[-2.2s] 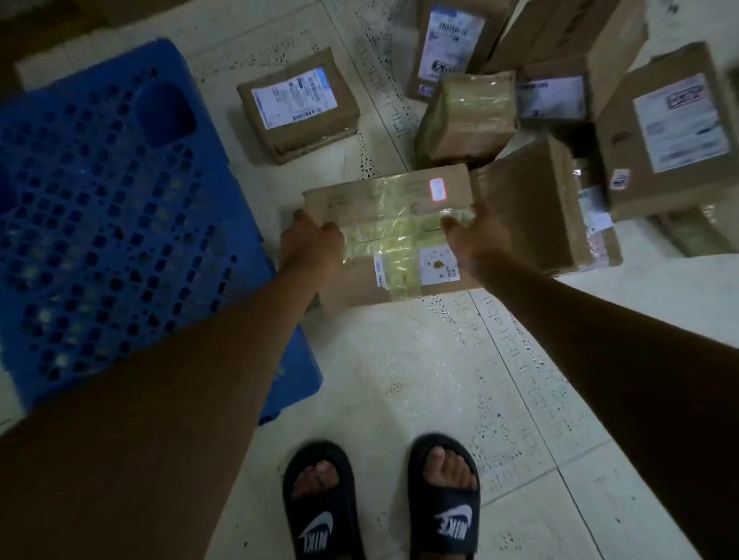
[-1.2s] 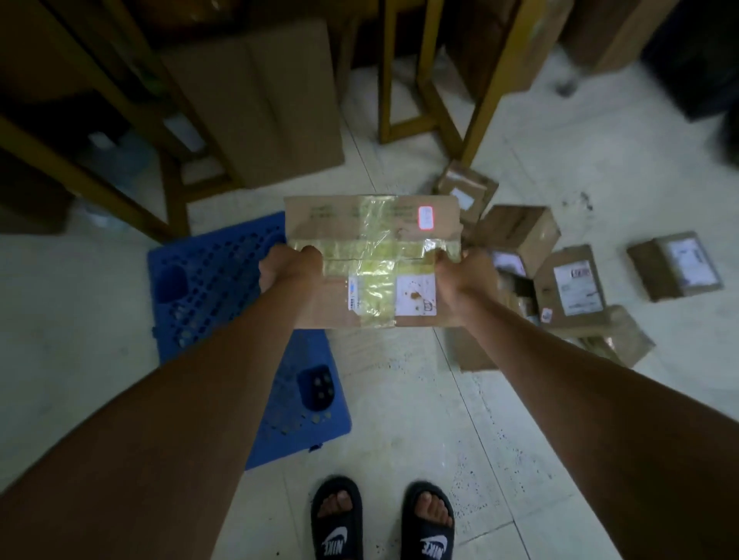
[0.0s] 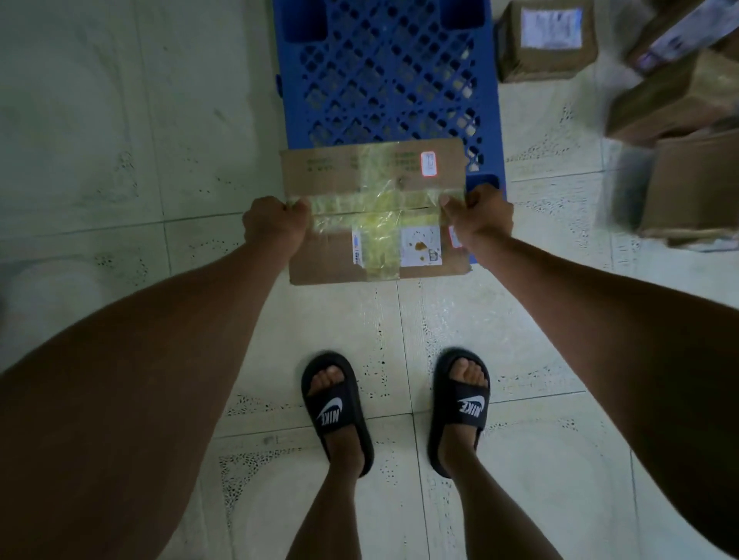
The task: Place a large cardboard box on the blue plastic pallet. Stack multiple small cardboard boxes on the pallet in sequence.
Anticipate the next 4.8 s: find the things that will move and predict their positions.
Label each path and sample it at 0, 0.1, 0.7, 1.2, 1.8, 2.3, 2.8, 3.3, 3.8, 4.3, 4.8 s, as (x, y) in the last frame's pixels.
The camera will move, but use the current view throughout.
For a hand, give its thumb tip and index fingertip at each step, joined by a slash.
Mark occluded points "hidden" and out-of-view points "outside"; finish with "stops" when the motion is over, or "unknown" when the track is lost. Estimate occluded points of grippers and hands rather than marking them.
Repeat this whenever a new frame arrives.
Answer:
large cardboard box with yellow tape: (376, 211) (370, 222) (368, 209) (370, 206) (369, 206) (359, 212) stops
creased cardboard box with white label: (693, 187) (693, 187) (693, 187) (693, 187) (693, 187) (693, 187) (693, 187) (693, 187) (703, 182) (733, 165) outside
left hand: (305, 195)/(288, 219) (300, 211)/(288, 231) (296, 202)/(291, 213) (298, 200)/(293, 215) (297, 193)/(277, 199) outside/(558, 24) outside outside outside/(722, 190) outside/(727, 177) outside
right hand: (450, 193)/(468, 207) (439, 205)/(455, 218) (430, 196)/(444, 206) (436, 196)/(445, 199) (450, 184)/(458, 190) outside outside outside outside outside outside

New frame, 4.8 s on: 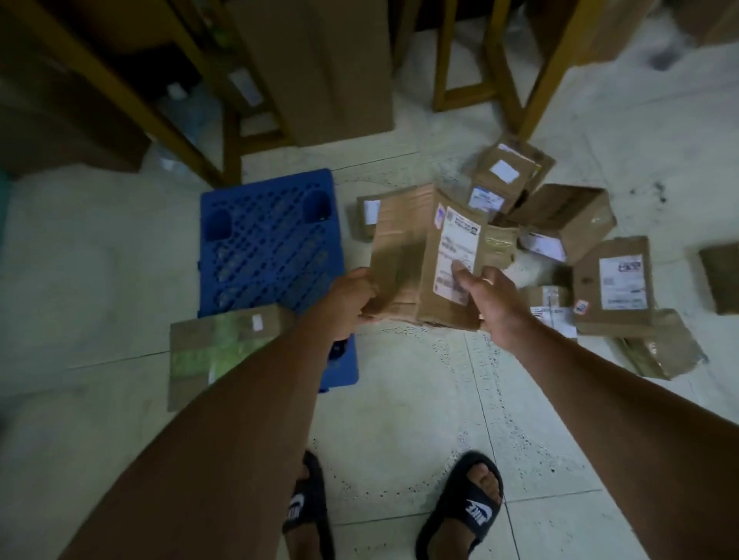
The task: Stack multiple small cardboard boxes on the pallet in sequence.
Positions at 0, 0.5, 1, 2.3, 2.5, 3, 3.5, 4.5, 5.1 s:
creased cardboard box with white label: (425, 256) (342, 330) (326, 340) (327, 356) stops
square cardboard box with printed Chinese characters: (562, 223) (562, 223) (562, 223) (562, 223) (562, 223) (562, 223) (558, 221) (595, 173) (360, 190)
left hand: (375, 289)/(387, 278) (280, 334)/(287, 348) (271, 343)/(265, 347) (411, 194)/(413, 205) (525, 136)/(524, 152) (651, 156)/(654, 167) (546, 220)/(522, 228) (566, 151)/(553, 143) (315, 177)/(311, 173)
right hand: (449, 263)/(460, 271) (344, 333)/(355, 331) (327, 344)/(339, 341) (507, 231)/(505, 238) (647, 190)/(629, 200) (728, 215)/(708, 216) (611, 216)/(621, 219) (637, 153)/(657, 174) (380, 181)/(393, 198)

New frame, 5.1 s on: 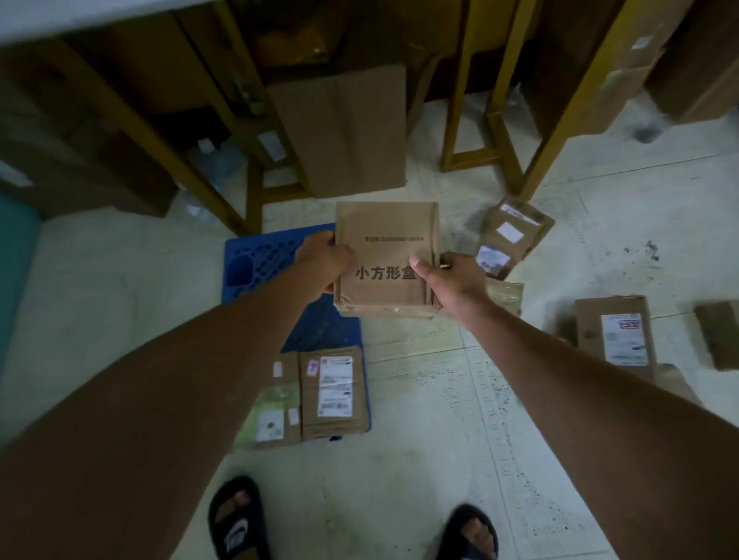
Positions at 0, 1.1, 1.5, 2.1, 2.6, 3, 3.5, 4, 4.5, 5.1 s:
square cardboard box with printed Chinese characters: (387, 257) (231, 327) stops
cardboard box with red-stamped label: (615, 337) (615, 337) (615, 337) (615, 337) (615, 337) (615, 337) (615, 337) (614, 332) (641, 302) (517, 202)
left hand: (349, 248)/(344, 242) (196, 327)/(203, 322) (199, 326)/(197, 322) (240, 265)/(238, 271) (463, 241)/(468, 246) (607, 243)/(620, 249) (579, 283)/(577, 284) (581, 331)/(574, 335) (618, 305)/(610, 308) (483, 204)/(483, 222)
right hand: (408, 256)/(418, 269) (236, 327)/(250, 327) (234, 327)/(256, 323) (291, 277)/(304, 289) (593, 318)/(575, 339) (712, 348)/(687, 362) (628, 297)/(632, 306) (639, 344)/(649, 341) (684, 320)/(686, 310) (564, 199)/(557, 185)

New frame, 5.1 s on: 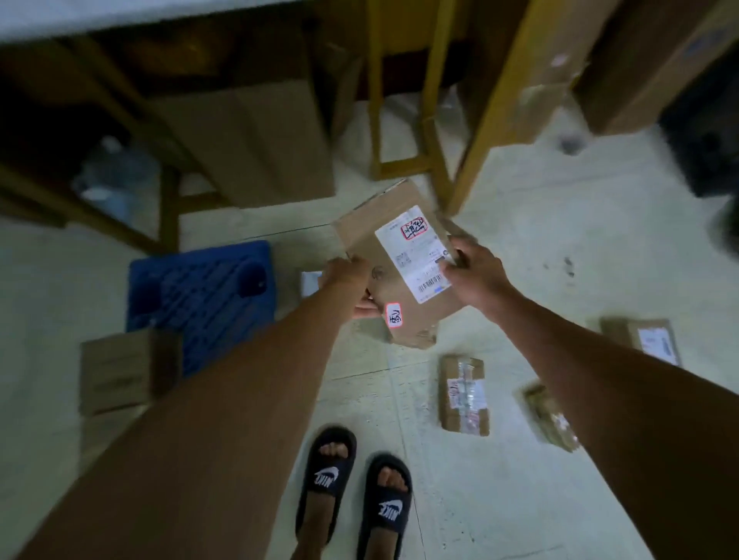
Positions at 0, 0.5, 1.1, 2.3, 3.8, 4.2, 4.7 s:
cardboard box with red-stamped label: (404, 256) (212, 322) (206, 351) (216, 353) stops
flat small box with red-printed tape: (464, 395) (464, 395) (464, 395) (464, 395) (464, 395) (461, 388) (467, 350)
left hand: (364, 264)/(368, 279) (185, 359)/(202, 366) (158, 387)/(157, 379) (176, 367)/(170, 353) (412, 365)/(413, 371) (451, 401)/(443, 388) (461, 355)/(457, 343)
right hand: (442, 263)/(440, 243) (227, 304)/(217, 295) (213, 338)/(206, 333) (231, 341)/(243, 315) (471, 374)/(477, 373) (468, 402)/(477, 401) (473, 362)/(485, 366)

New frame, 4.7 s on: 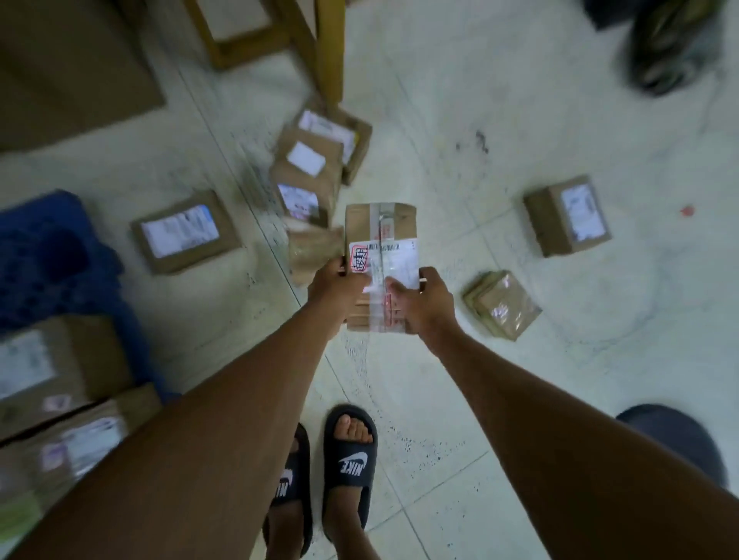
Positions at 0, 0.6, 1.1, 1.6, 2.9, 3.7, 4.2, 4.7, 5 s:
flat small box with red-printed tape: (381, 267) (16, 353) outside outside hidden hidden hidden outside outside
small yellow-taped box with handwriting: (315, 253) (315, 253) (315, 253) (315, 253) (315, 253) (315, 253) (318, 272) (296, 310) (279, 326)
left hand: (370, 274)/(364, 261) outside outside outside outside (269, 277)/(269, 276) (283, 272)/(286, 284) (208, 276)/(224, 292) (93, 282)/(161, 323)
right hand: (388, 278)/(405, 280) outside/(60, 336) outside outside outside (336, 281)/(359, 269) (328, 283)/(325, 284) (314, 277)/(324, 307) (330, 255)/(338, 298)

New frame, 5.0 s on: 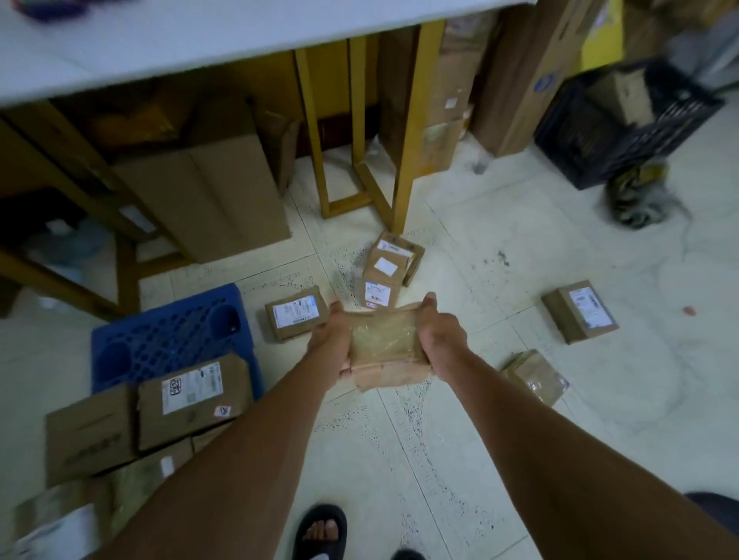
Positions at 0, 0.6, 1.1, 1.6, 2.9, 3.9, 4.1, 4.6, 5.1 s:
small yellow-taped box with handwriting: (387, 345) (260, 448) (122, 518) (121, 525) hidden hidden hidden hidden outside
small box wrapped in glossy tape: (536, 378) (536, 378) (536, 378) (536, 378) (536, 378) (534, 383) (526, 380) (433, 323) (200, 381)
left hand: (332, 300)/(338, 331) (223, 418)/(220, 435) (87, 517)/(74, 517) (88, 529)/(72, 537) (543, 342)/(543, 348) (525, 369)/(526, 371) (510, 368)/(516, 371) (412, 332)/(414, 318) (153, 386)/(147, 399)
right hand: (431, 290)/(426, 321) (263, 431)/(271, 433) (125, 503)/(141, 474) (123, 517)/(148, 488) (602, 377)/(599, 381) (545, 390)/(549, 391) (539, 387)/(545, 386) (450, 325)/(457, 318) (205, 375)/(218, 352)

